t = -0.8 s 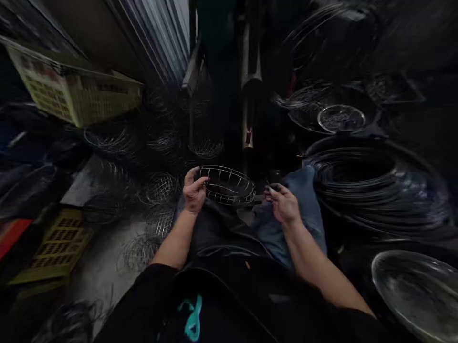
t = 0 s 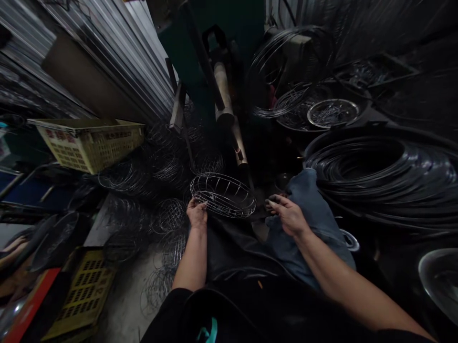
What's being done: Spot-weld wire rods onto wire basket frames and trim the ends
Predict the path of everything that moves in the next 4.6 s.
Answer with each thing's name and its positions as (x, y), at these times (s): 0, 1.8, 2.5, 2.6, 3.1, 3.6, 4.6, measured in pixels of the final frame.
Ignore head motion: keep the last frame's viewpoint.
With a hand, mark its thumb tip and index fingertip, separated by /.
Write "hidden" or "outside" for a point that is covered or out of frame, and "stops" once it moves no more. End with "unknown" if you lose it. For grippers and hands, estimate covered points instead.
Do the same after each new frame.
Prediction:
round wire basket frame: (223, 195) hidden (243, 194) (244, 196) (240, 187) (237, 179) (237, 167)
right hand: (268, 201)/(269, 197) (259, 211)/(262, 205) (252, 204)/(255, 200) (253, 205)/(257, 201) (241, 191)/(245, 187) (240, 178)/(243, 174) (246, 164)/(247, 161)

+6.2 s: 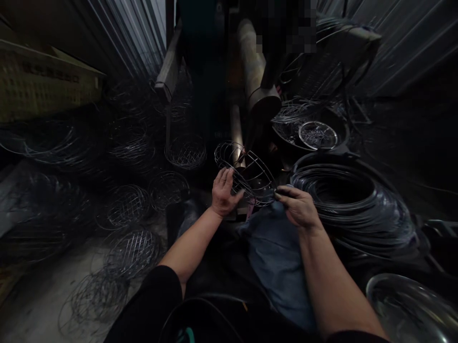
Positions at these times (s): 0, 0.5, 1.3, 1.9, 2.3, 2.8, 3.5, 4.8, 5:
left hand: (243, 191)/(235, 170) (241, 183)/(242, 173) (239, 179)/(235, 167) (236, 174)/(230, 163) (239, 174)/(232, 164) unknown
right hand: (274, 196)/(278, 190) (270, 191)/(272, 185) (261, 173)/(263, 171) (261, 171)/(263, 166) (259, 162)/(261, 160) (255, 159)/(255, 159) (261, 164)/(261, 159) (267, 170)/(268, 163) (257, 160)/(260, 156)

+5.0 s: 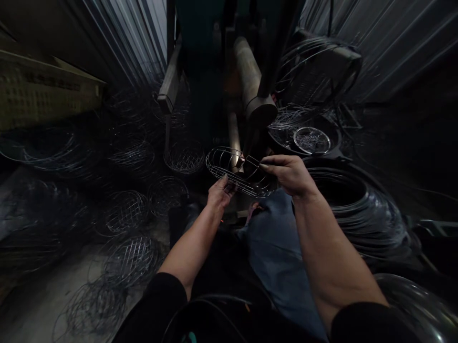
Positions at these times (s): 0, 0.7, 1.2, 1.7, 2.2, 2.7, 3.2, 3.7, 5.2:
left hand: (228, 172)/(226, 177) (248, 193)/(241, 179) (239, 188)/(237, 173) (240, 187)/(230, 169) (243, 192)/(232, 173) (244, 188)/(229, 170) (243, 184)/(227, 170) (243, 183)/(231, 175) (235, 177)/(231, 179)
right hand: (255, 165)/(258, 161) (270, 189)/(269, 182) (266, 185)/(269, 178) (249, 163)/(255, 161) (263, 178)/(266, 172) (255, 166)/(256, 165) (257, 169)/(260, 166) (266, 177)/(268, 174) (267, 179)/(269, 173)

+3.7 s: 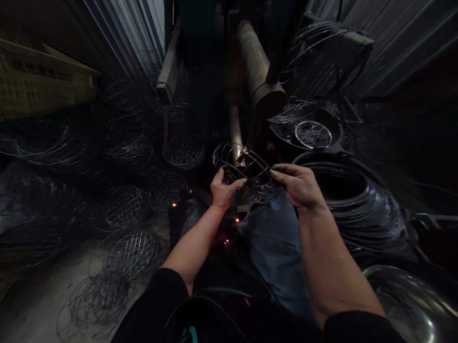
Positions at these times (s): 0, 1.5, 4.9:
round wire basket frame: (245, 173) (244, 174) outside
left hand: (244, 178)/(232, 170) (236, 171)/(232, 174) unknown
right hand: (269, 171)/(271, 168) (270, 173)/(272, 167) outside

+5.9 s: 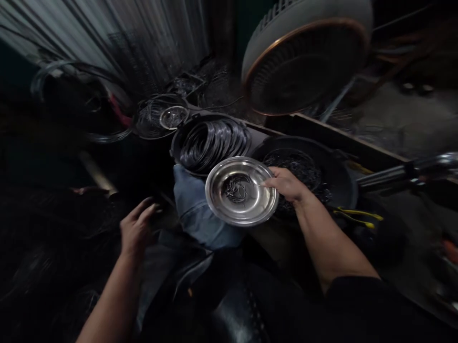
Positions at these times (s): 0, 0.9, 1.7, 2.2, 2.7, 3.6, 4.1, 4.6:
steel bowl of short wire pieces: (242, 191) (161, 244) (169, 251) (172, 252) (171, 232) (178, 256) (166, 246) (174, 246)
left hand: (159, 203)/(159, 196) (147, 275)/(147, 269) (156, 295)/(157, 281) (169, 285)/(172, 277) (122, 306)/(123, 298) (130, 262)/(133, 251) (124, 275)/(127, 268) (130, 274)/(124, 262)
right hand: (261, 184)/(260, 182) (214, 210)/(219, 201) (211, 218)/(216, 207) (177, 258)/(184, 250) (174, 228)/(169, 221) (150, 240)/(137, 243) (170, 243)/(171, 220) (174, 233)/(163, 223)

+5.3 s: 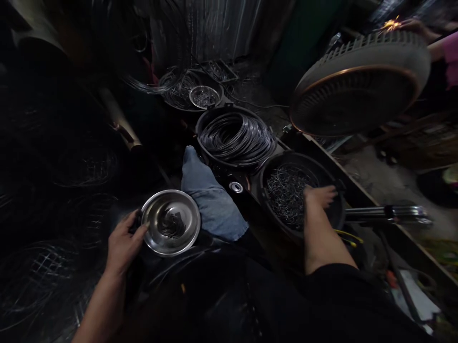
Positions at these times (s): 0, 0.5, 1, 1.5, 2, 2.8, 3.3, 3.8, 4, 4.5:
round wire basket frame: (295, 189) (295, 188) (315, 182) (162, 150) (148, 152) (129, 156) (125, 158) (128, 151) (122, 146) (116, 137)
left hand: (148, 221)/(141, 210) (150, 219)/(143, 208) (156, 210)/(144, 195) (143, 181)/(109, 162) (128, 176)/(104, 163) (86, 159)/(74, 154) (87, 178)/(84, 172) (94, 168)/(88, 164) (79, 161)/(78, 160) (86, 163)/(79, 159)
right hand: (300, 181)/(308, 177) (297, 179)/(296, 177) (316, 169)/(315, 166) (189, 154)/(193, 149) (172, 155)/(175, 154) (142, 139)/(153, 142) (128, 121)/(143, 126) (130, 115)/(139, 116) (131, 110)/(138, 115) (152, 156)/(153, 154)

